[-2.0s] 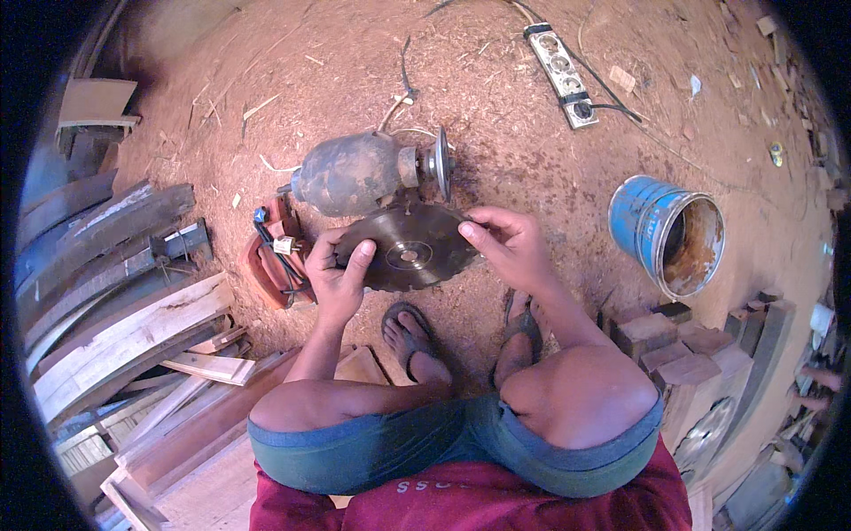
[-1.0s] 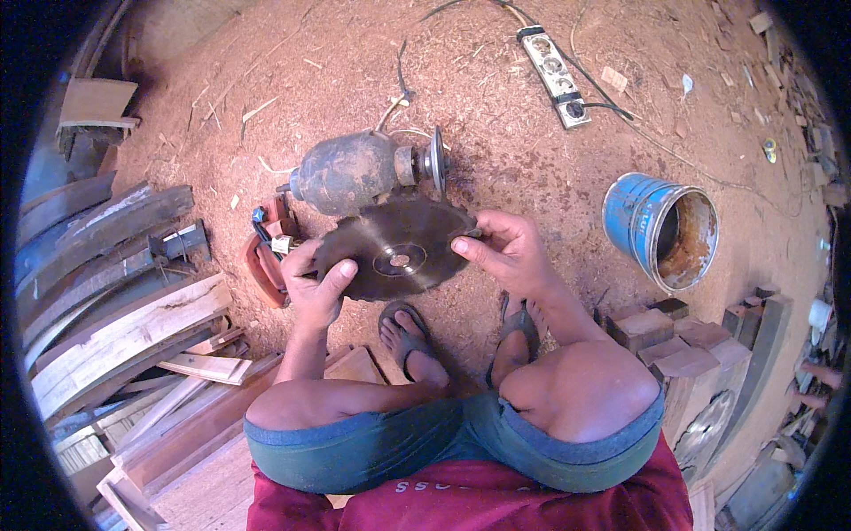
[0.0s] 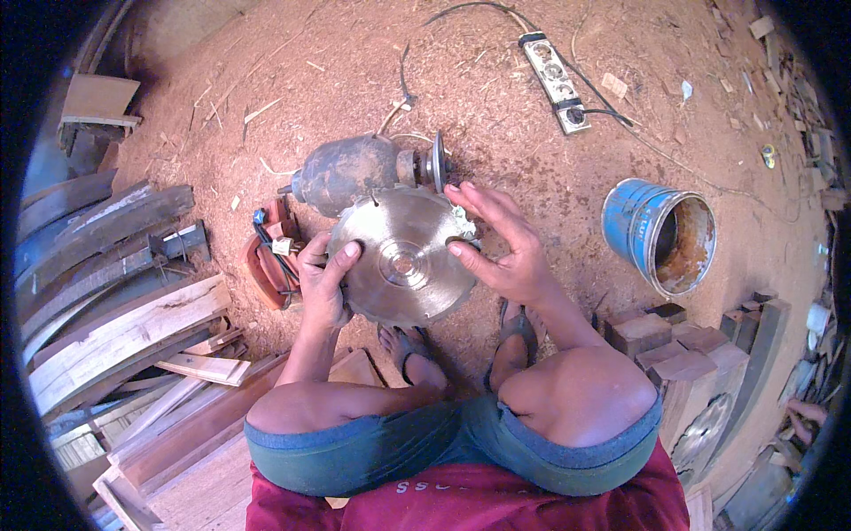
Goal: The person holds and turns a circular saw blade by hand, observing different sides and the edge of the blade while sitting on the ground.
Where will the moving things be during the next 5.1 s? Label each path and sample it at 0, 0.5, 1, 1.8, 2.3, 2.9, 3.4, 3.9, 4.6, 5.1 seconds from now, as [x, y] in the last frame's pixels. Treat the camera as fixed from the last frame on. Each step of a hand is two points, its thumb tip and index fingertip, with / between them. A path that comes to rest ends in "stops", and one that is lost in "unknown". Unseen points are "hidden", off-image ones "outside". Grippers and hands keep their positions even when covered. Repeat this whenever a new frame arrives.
steel circular saw blade: [404, 260] [404, 257] [410, 246] [410, 247] [422, 258] stops
left hand: [353, 245]/[354, 230] [353, 243]/[354, 228] [361, 256]/[360, 242] [364, 257]/[361, 246] [387, 238]/[387, 233] [392, 234]/[393, 231] stops
right hand: [458, 246]/[466, 182] [458, 244]/[474, 184] [463, 246]/[465, 236] [458, 260]/[458, 245] [456, 235]/[456, 232] [454, 222]/[455, 220] stops

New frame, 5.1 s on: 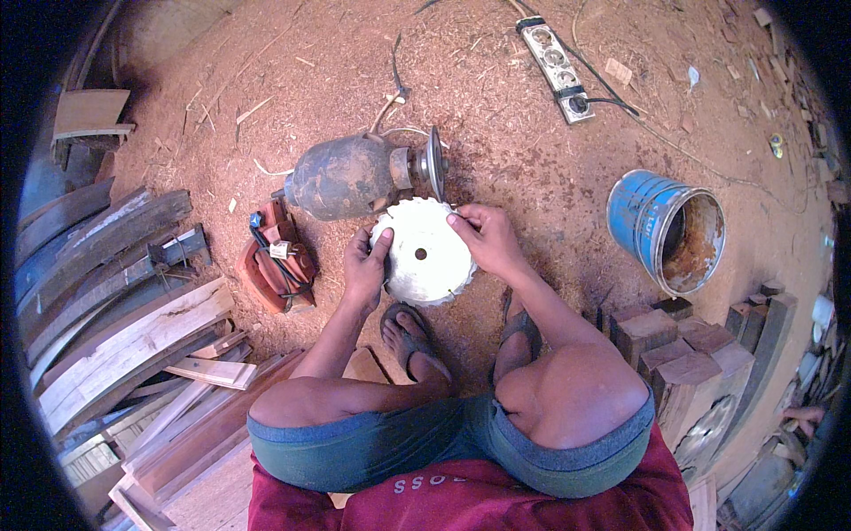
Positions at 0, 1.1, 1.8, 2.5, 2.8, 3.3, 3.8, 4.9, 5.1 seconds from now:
steel circular saw blade: [422, 251] [397, 254] [394, 274] [395, 277] [392, 269] [397, 252] [399, 255] [417, 258] [418, 258]
left hand: [388, 232]/[389, 227] [353, 251]/[345, 241] [346, 248]/[343, 238] [343, 247]/[343, 237] [337, 248]/[336, 236] [335, 263]/[330, 249] [340, 283]/[334, 268] [374, 240]/[370, 225] [383, 237]/[377, 225]
right hand: [450, 219]/[452, 219] [454, 227]/[451, 219] [450, 246]/[446, 199] [449, 251]/[452, 196] [448, 248]/[457, 199] [456, 254]/[456, 241] [464, 245]/[457, 239] [454, 236]/[453, 224] [456, 231]/[455, 224]

